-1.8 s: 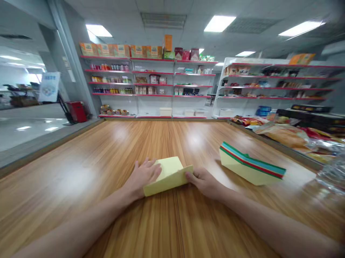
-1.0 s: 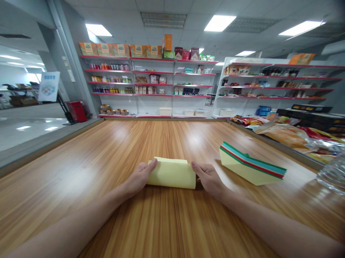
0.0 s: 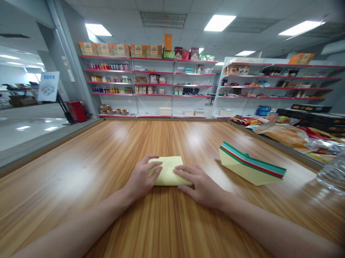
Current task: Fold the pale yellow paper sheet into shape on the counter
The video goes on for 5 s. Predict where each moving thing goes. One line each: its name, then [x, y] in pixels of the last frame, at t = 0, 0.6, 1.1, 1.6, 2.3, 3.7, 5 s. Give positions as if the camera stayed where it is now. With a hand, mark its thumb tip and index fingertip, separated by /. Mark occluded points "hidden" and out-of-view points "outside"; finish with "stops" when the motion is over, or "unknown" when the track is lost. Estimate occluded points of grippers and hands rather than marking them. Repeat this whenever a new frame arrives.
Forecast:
pale yellow paper sheet: [169, 171] [169, 172] [170, 169] [165, 159] [169, 159] [180, 175] [173, 197]
left hand: [161, 167]/[165, 164] [170, 188]/[171, 178] [168, 181]/[167, 161] [153, 157]/[152, 150] [152, 159]/[153, 153] [159, 171]/[159, 150] [180, 214]/[191, 202]
right hand: [181, 189]/[173, 172] [181, 186]/[176, 176] [183, 178]/[176, 174] [188, 165]/[187, 168] [192, 161]/[188, 158] [195, 169]/[191, 163] [179, 199]/[169, 174]

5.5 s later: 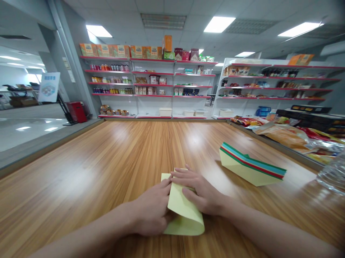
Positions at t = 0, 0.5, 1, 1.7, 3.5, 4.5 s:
pale yellow paper sheet: [182, 206] [180, 206] [185, 211] [185, 214] [165, 180] [172, 162]
left hand: [178, 213]/[194, 202] [174, 227]/[170, 177] [168, 211]/[174, 184] [167, 217]/[181, 188] [161, 164]/[173, 165] [166, 175]/[170, 163]
right hand: [184, 191]/[169, 180] [184, 197]/[167, 191] [186, 200]/[176, 206] [184, 189]/[181, 173] [193, 172]/[187, 180] [192, 173]/[188, 181]

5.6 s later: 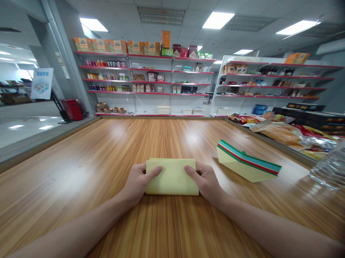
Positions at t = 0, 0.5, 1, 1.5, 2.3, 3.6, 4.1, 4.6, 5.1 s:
left hand: [162, 168]/[164, 171] [162, 166]/[162, 171] [161, 166]/[152, 154] [160, 166]/[157, 167] [160, 165]/[158, 162] [159, 165]/[156, 167] [158, 165]/[156, 167] [159, 166]/[156, 168] [159, 165]/[157, 163]
right hand: [187, 167]/[184, 174] [187, 168]/[183, 172] [186, 167]/[190, 170] [186, 167]/[186, 167] [186, 166]/[186, 160] [187, 165]/[188, 170] [188, 164]/[189, 171] [188, 164]/[189, 171] [189, 166]/[186, 170]

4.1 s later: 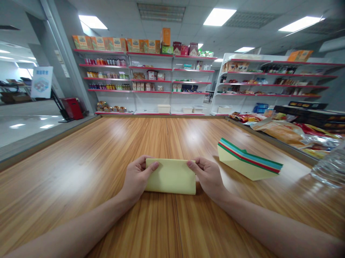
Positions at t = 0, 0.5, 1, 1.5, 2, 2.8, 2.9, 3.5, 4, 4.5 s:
pale yellow paper sheet: [170, 176] [171, 177] [171, 177] [171, 177] [170, 176] [170, 176] [170, 177] [170, 176] [170, 177] [172, 211]
left hand: [158, 163]/[157, 164] [159, 163]/[157, 165] [159, 162]/[157, 160] [159, 162]/[157, 160] [158, 162]/[155, 160] [157, 162]/[153, 164] [158, 162]/[154, 164] [158, 162]/[155, 158] [157, 162]/[155, 160] [164, 193]/[169, 193]
right hand: [189, 162]/[190, 169] [189, 162]/[190, 169] [189, 164]/[187, 168] [191, 163]/[191, 174] [192, 162]/[192, 174] [190, 163]/[192, 174] [190, 163]/[193, 174] [191, 163]/[193, 174] [191, 163]/[194, 175] [184, 172]/[185, 183]

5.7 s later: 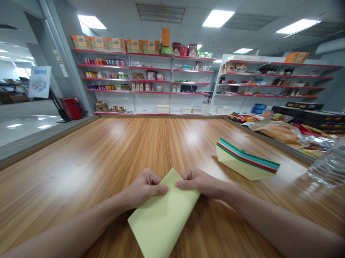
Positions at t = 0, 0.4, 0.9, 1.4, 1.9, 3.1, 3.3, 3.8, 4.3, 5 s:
pale yellow paper sheet: [164, 212] [164, 208] [163, 200] [163, 196] [165, 193] [166, 185] [165, 183] [166, 180] [165, 176] [170, 179]
left hand: [170, 189]/[164, 202] [168, 183]/[165, 196] [165, 175]/[165, 185] [165, 173]/[164, 183] [165, 172]/[165, 181] [163, 167]/[164, 175] [161, 166]/[164, 174] [161, 164]/[164, 168] [159, 162]/[162, 166] [163, 168]/[166, 176]
right hand: [177, 186]/[185, 197] [177, 180]/[181, 193] [180, 168]/[180, 181] [181, 166]/[179, 178] [180, 170]/[177, 180] [178, 177]/[166, 187] [176, 183]/[179, 209] [174, 193]/[183, 217] [174, 199]/[187, 220] [179, 180]/[170, 179]

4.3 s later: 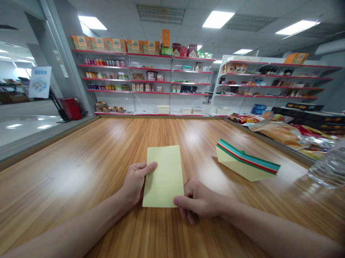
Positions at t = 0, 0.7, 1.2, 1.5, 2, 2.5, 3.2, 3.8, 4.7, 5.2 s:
pale yellow paper sheet: [164, 177] [169, 181] [172, 181] [173, 178] [172, 181] [174, 188] [159, 187] [161, 192] [171, 174] [171, 175]
left hand: [158, 164]/[161, 168] [162, 170]/[165, 177] [166, 178]/[169, 182] [167, 179]/[171, 181] [167, 185]/[170, 186] [168, 188]/[173, 188] unknown
right hand: [173, 201]/[186, 222] [178, 181]/[169, 180] [178, 180]/[170, 175] [180, 178]/[172, 174] [181, 174]/[174, 170] [187, 158]/[177, 162] [175, 216]/[160, 200] [173, 221]/[156, 211] [185, 164]/[180, 162] [185, 164]/[180, 164]

